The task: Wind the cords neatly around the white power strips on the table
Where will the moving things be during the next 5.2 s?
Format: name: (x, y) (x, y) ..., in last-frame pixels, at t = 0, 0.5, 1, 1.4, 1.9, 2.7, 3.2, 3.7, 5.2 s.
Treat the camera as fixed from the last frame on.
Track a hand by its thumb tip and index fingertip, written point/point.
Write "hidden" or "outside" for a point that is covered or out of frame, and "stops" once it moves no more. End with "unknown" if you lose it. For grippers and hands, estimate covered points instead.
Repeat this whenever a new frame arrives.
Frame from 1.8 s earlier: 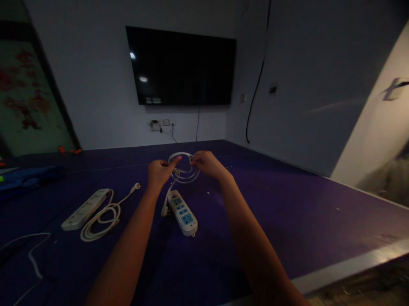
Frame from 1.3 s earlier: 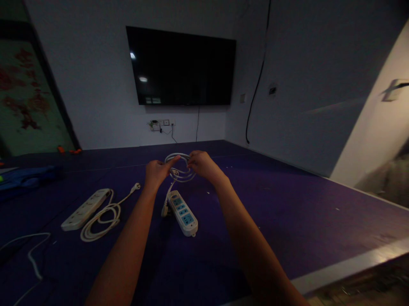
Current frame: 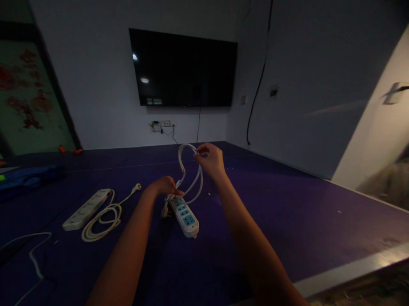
white power strip with blue sockets and attached cord: (183, 214) (183, 214) (183, 214) (183, 214) (183, 214) (183, 214) (183, 214) (185, 217) (103, 141)
left hand: (183, 194)/(174, 192) (186, 200)/(181, 199) (175, 170)/(179, 173) (181, 167)/(183, 156) (167, 205)/(168, 196) (178, 178)/(180, 173) (208, 174)/(204, 164) (194, 201)/(181, 192) unknown
right hand: (195, 155)/(197, 153) (209, 157)/(209, 153) (194, 165)/(195, 164) (188, 171)/(191, 176) (250, 159)/(248, 158) (213, 170)/(209, 158) (213, 152)/(213, 149) (255, 158)/(256, 159) (237, 172)/(240, 173)

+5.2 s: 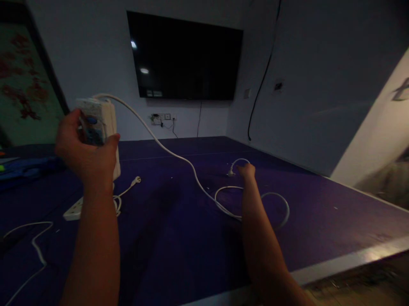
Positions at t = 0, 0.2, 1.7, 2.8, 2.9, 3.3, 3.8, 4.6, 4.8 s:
white power strip with blue sockets and attached cord: (101, 133) (119, 136) (170, 142) (186, 138) (185, 137) (175, 139) (161, 145) (174, 168) (178, 169)
right hand: (236, 168)/(240, 168) (242, 170)/(249, 174) unknown

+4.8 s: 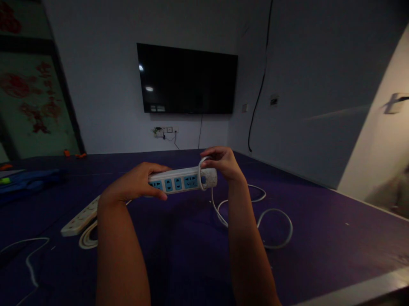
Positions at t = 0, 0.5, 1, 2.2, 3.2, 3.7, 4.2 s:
white power strip with blue sockets and attached cord: (181, 181) (185, 160) (162, 148) (182, 189) (194, 155) (167, 143) (158, 142)
left hand: (167, 197)/(175, 174) (176, 179)/(177, 159) (167, 161)/(157, 150) (168, 202)/(179, 186) (187, 172)/(186, 156) (174, 155)/(165, 146) (164, 153)/(155, 147)
right hand: (200, 165)/(201, 157) (197, 152)/(197, 157) (189, 166)/(189, 169) (195, 180)/(194, 169) (203, 153)/(204, 155) (185, 164)/(182, 162) (182, 174)/(182, 177)

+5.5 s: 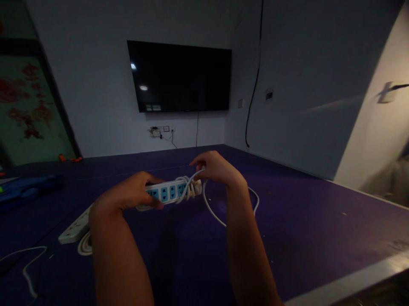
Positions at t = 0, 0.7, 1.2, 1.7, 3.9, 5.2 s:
white power strip with blue sockets and attached cord: (171, 192) (184, 194) (157, 140) (158, 156) (190, 175) (187, 186)
left hand: (159, 206)/(168, 188) (165, 205)/(179, 186) (147, 151)/(147, 153) (159, 163)/(152, 160) (180, 173)/(181, 177) (176, 191)/(179, 187)
right hand: (194, 179)/(189, 169) (193, 177)/(188, 173) (196, 185)/(191, 183) (201, 171)/(201, 172) (221, 152)/(215, 157) (207, 154)/(202, 154)

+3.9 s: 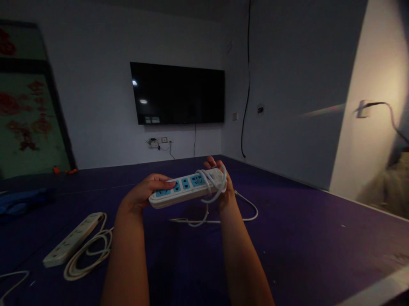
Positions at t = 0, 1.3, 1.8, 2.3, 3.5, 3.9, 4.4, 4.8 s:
white power strip with blue sockets and attached cord: (187, 187) (184, 199) (180, 179) (182, 169) (175, 160) (185, 156) stops
left hand: (177, 186)/(178, 190) (172, 204)/(176, 200) (169, 184)/(173, 180) (175, 171)/(174, 169) (171, 169)/(164, 158) (179, 170)/(171, 158) (180, 169)/(175, 158) (185, 173)/(178, 163)
right hand: (216, 164)/(212, 169) (203, 166)/(199, 166) (193, 169)/(189, 164) unknown

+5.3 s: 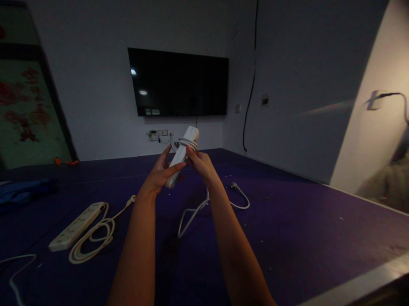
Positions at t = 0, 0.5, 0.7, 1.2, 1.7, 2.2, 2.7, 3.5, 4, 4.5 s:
white power strip with blue sockets and attached cord: (182, 155) (182, 147) (181, 148) (181, 150) (179, 151) (180, 149) (181, 149) (194, 146) (199, 144) (252, 137)
left hand: (186, 164)/(170, 146) (186, 166)/(172, 140) (183, 166)/(171, 142) (178, 163)/(170, 146) (174, 165)/(169, 145) (179, 163)/(164, 145) (180, 160)/(171, 153) (150, 149)/(167, 148) (205, 196)/(208, 191) (168, 189)/(168, 193)
right hand: (186, 146)/(185, 162) (187, 148)/(188, 161) (184, 150)/(190, 166) (177, 159)/(184, 167) (178, 152)/(184, 168) (185, 148)/(186, 166) (190, 145)/(191, 162) (207, 139)/(198, 151) (217, 135)/(198, 153) (275, 130)/(251, 141)

